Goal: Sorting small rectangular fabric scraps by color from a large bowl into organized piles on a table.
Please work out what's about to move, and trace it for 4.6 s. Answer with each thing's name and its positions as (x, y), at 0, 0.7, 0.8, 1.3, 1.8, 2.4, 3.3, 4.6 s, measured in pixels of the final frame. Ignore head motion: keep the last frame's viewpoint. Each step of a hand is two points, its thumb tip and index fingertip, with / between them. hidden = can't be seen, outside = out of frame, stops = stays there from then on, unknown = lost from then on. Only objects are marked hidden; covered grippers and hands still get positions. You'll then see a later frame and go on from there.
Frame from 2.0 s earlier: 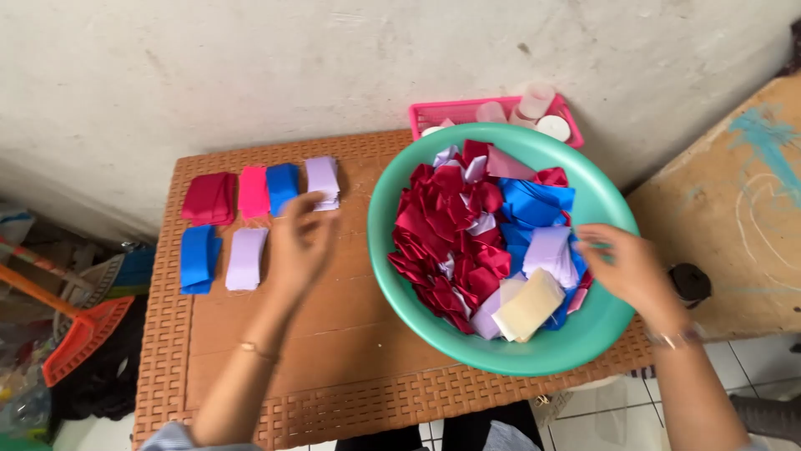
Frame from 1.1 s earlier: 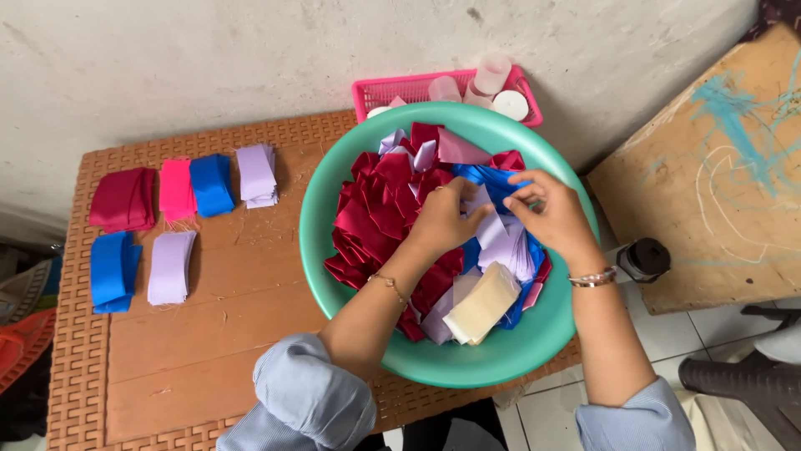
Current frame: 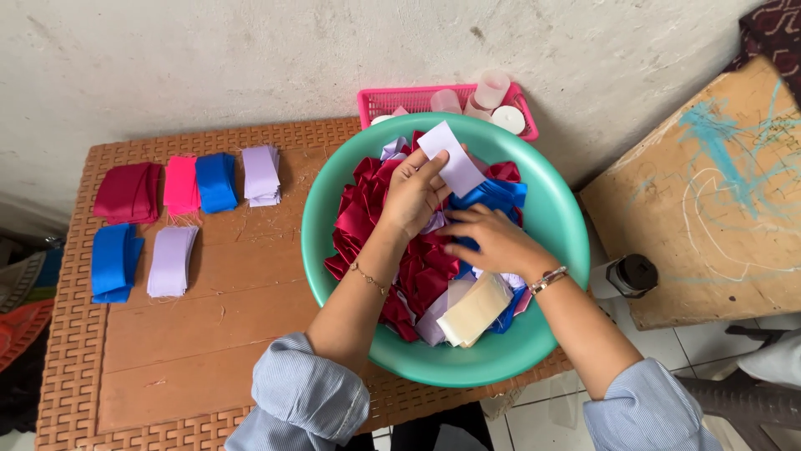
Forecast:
bunch of lavender fabric strips: (451, 158) (467, 178) (463, 174) (415, 162) (446, 180) (459, 218) (442, 208) (436, 184)
left hand: (448, 151)/(451, 141) (469, 163)/(476, 163) (463, 165)/(466, 161) (400, 134)/(416, 136) (455, 165)/(463, 164) (475, 202)/(481, 210) (463, 178)/(466, 195) (425, 158)/(446, 157)
right hand: (444, 249)/(439, 237) (482, 194)/(496, 169) (480, 188)/(493, 167) (490, 236)/(497, 226) (479, 226)/(483, 220) (495, 224)/(481, 234) (479, 215)/(483, 214) (481, 236)/(489, 221)

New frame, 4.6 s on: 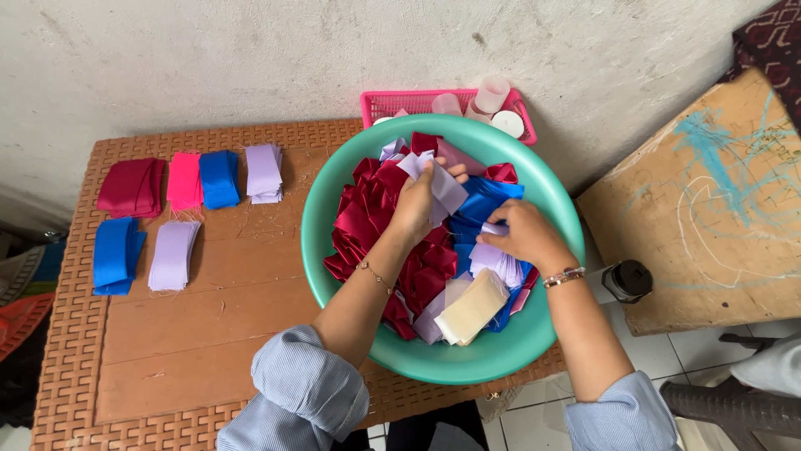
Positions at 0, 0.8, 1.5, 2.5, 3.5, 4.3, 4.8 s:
bunch of lavender fabric strips: (438, 185) (466, 198) (418, 184) (432, 180) (453, 189) (434, 179) (456, 187)
left hand: (428, 159)/(449, 159) (477, 198)/(472, 195) (425, 156)/(432, 171) (466, 173)/(463, 180) (472, 174)/(474, 177) (458, 175)/(465, 175) (481, 182)/(483, 196)
right hand: (481, 238)/(490, 223) (473, 228)/(498, 169) (485, 242)/(495, 228) (485, 218)/(501, 162) (485, 205)/(491, 191) (486, 231)/(487, 211) (477, 225)/(489, 184)

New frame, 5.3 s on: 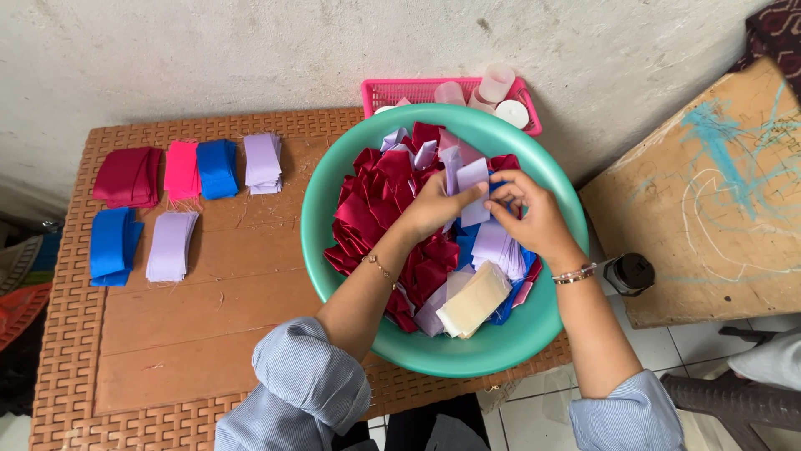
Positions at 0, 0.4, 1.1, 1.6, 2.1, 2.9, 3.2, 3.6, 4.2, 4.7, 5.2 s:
bunch of lavender fabric strips: (461, 182) (447, 179) (446, 175) (463, 187) (439, 180) (435, 171) (439, 177) (457, 178) (444, 173) (443, 170) (460, 179)
left hand: (489, 190)/(485, 178) (460, 171)/(476, 176) (483, 183)/(474, 183) (487, 191)/(483, 192) (451, 148)/(449, 161) (463, 172)/(467, 178) (466, 174)/(468, 183) (497, 193)/(491, 190) (458, 175)/(472, 183) (459, 163)/(468, 182) (494, 205)/(485, 188)
right hand: (488, 207)/(489, 179) (492, 212)/(498, 194) (486, 219)/(486, 178) (482, 207)/(498, 167) (491, 230)/(494, 212) (494, 224)/(486, 201) (495, 219)/(489, 196) (496, 208)/(487, 205) (487, 232)/(490, 222) (489, 213)/(485, 206) (493, 196)/(489, 173)

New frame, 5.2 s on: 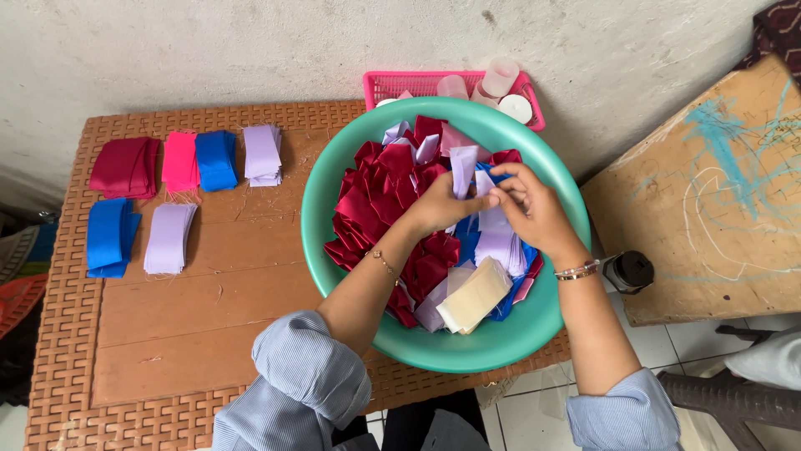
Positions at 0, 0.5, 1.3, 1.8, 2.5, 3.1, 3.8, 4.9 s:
bunch of lavender fabric strips: (463, 174) (469, 179) (433, 159) (471, 178) (448, 175) (441, 170) (468, 178) (448, 172)
left hand: (497, 201)/(488, 184) (492, 187)/(481, 181) (459, 157)/(459, 169) (507, 195)/(496, 176) (468, 167)/(483, 167) (476, 165)/(476, 174) (505, 186)/(502, 178) (491, 184)/(478, 182)
right hand: (496, 192)/(492, 169) (489, 200)/(496, 173) (473, 221)/(467, 215) (498, 189)/(527, 164) (492, 225)/(501, 215) (491, 209)/(492, 173) (486, 205)/(501, 163) (490, 201)/(495, 162)

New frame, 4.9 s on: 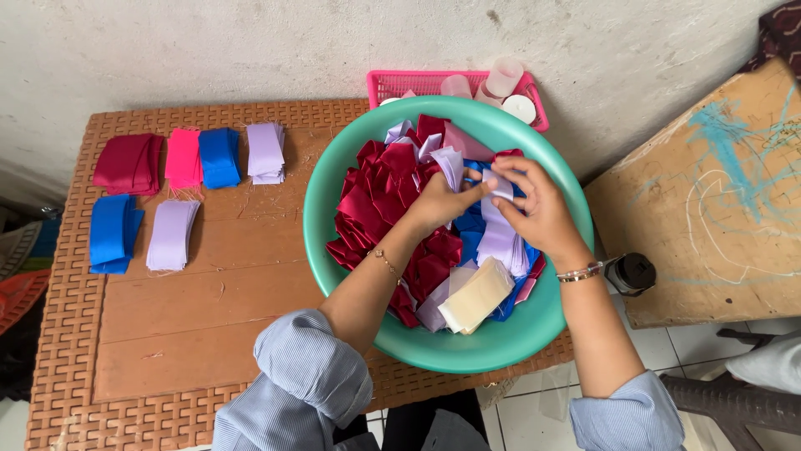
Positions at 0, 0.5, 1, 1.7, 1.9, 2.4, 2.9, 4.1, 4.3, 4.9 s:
left hand: (493, 184)/(480, 182) (488, 175)/(477, 173) (473, 169)/(482, 171) (480, 172)/(478, 179) (481, 174)/(479, 180) (481, 179)/(475, 184) (498, 188)/(493, 189) (461, 153)/(469, 168) (469, 160)/(474, 174) (495, 176)/(488, 189)
right hand: (492, 201)/(498, 162) (496, 193)/(505, 159) (498, 192)/(496, 178) (498, 224)/(494, 206) (503, 225)/(497, 210) (507, 221)/(501, 205) (502, 185)/(502, 161) (500, 229)/(496, 214) (500, 226)/(492, 221) (492, 201)/(489, 183)

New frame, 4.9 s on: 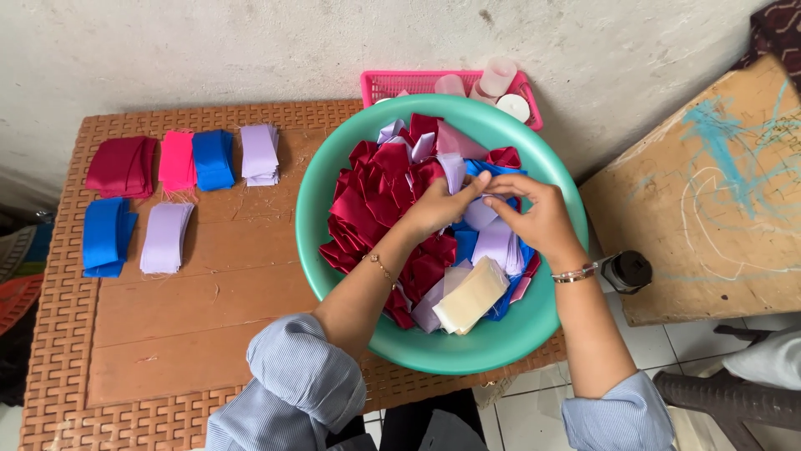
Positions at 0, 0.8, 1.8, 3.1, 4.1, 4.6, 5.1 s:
bunch of lavender fabric strips: (452, 175) (451, 182) (458, 175) (443, 163) (405, 273) (390, 283) (395, 284)
left hand: (489, 175)/(483, 188) (468, 196)/(475, 182) (489, 191)/(482, 181) (490, 144)/(458, 128) (409, 231)/(401, 202) (389, 230)/(394, 213) (399, 234)/(402, 218)
right hand: (486, 200)/(483, 183) (491, 197)/(496, 196) (490, 197)/(493, 163) (462, 225)/(470, 207) (408, 313)/(427, 302) (393, 326)/(402, 317) (396, 326)/(404, 318)

